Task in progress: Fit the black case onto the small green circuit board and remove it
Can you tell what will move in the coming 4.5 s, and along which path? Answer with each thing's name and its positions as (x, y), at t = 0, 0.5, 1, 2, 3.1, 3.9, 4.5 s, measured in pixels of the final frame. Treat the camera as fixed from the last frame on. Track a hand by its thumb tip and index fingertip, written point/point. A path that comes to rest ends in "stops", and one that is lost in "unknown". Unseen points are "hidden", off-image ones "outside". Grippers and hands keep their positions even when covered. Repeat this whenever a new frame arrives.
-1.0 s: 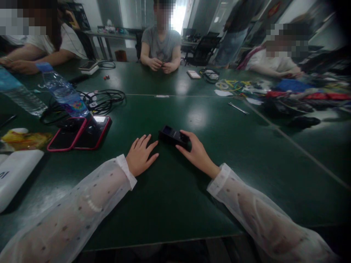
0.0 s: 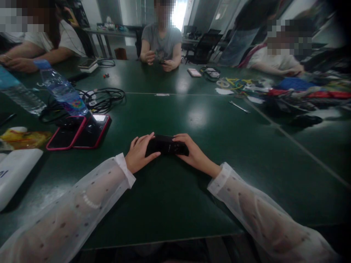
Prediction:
black plastic case: (169, 146) (167, 146) (168, 146) (176, 137) stops
left hand: (159, 152)/(154, 133) (156, 150)/(154, 133) (157, 148)/(154, 134) (158, 154)/(159, 142) stops
right hand: (177, 153)/(174, 141) (175, 157)/(173, 141) (176, 156)/(175, 140) (177, 145)/(180, 138) (177, 147)/(177, 132) stops

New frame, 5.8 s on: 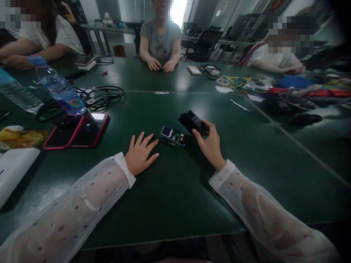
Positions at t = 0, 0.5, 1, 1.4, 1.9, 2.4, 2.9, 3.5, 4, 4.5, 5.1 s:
black plastic case: (194, 124) (189, 129) (189, 128) (189, 128) (178, 130) (175, 134) (174, 139) (166, 146) (167, 147) (167, 144) (174, 138)
right hand: (194, 131)/(201, 121) (191, 134)/(196, 124) (192, 135)/(197, 123) (192, 134)/(195, 123) (183, 142)/(186, 126) (181, 144)/(183, 130) (179, 149)/(178, 133) (176, 156)/(173, 141) (176, 159)/(173, 141) (175, 155)/(174, 138) (176, 148)/(178, 134)

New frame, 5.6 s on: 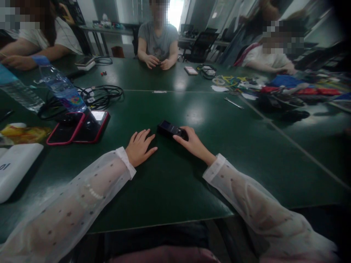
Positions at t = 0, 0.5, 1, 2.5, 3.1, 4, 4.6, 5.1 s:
black plastic case: (172, 131) (172, 132) (171, 133) (176, 127) (185, 124) stops
right hand: (174, 137)/(177, 130) (175, 140)/(176, 126) (174, 141)/(175, 127) (179, 136)/(183, 121) (187, 130)/(192, 119) (186, 132)/(191, 119) (187, 131)/(193, 117) (188, 129)/(191, 118)

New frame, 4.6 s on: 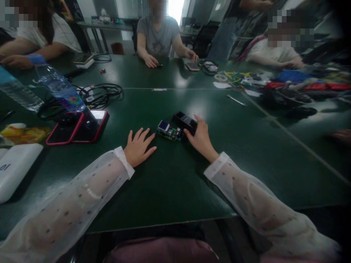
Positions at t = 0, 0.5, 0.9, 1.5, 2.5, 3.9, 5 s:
black plastic case: (185, 122) (185, 121) (174, 124) (169, 132) (163, 140) (167, 136) (171, 131)
right hand: (187, 130)/(193, 115) (188, 128)/(191, 116) (180, 134)/(183, 118) (174, 142)/(174, 124) (171, 149)/(168, 130) (172, 144)/(173, 131) (173, 138)/(176, 125)

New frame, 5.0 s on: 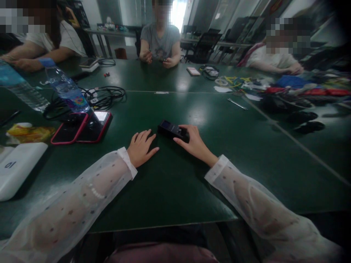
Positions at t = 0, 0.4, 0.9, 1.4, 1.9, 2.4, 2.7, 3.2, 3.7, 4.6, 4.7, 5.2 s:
black plastic case: (174, 132) (175, 132) (174, 132) (194, 113) (189, 124) (189, 123) (185, 122) (185, 121) (182, 121) (169, 137) (168, 137) (167, 139)
right hand: (176, 139)/(178, 127) (177, 141)/(178, 126) (177, 141)/(178, 126) (194, 128)/(205, 111) (190, 130)/(196, 120) (191, 131)/(196, 120) (189, 131)/(194, 119) (189, 131)/(194, 119) (186, 132)/(193, 118) (177, 144)/(175, 131) (177, 145)/(175, 132) (177, 146)/(175, 135)

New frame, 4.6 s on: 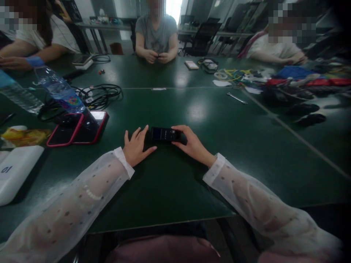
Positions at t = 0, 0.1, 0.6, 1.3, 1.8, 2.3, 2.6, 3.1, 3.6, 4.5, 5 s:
left hand: (156, 146)/(149, 125) (156, 146)/(148, 125) (154, 144)/(152, 129) (155, 147)/(153, 130) (154, 146)/(153, 131) (154, 145)/(153, 130) (155, 148)/(154, 131) (154, 144)/(154, 130) (155, 144)/(153, 130) (152, 144)/(151, 132) (151, 144)/(150, 132)

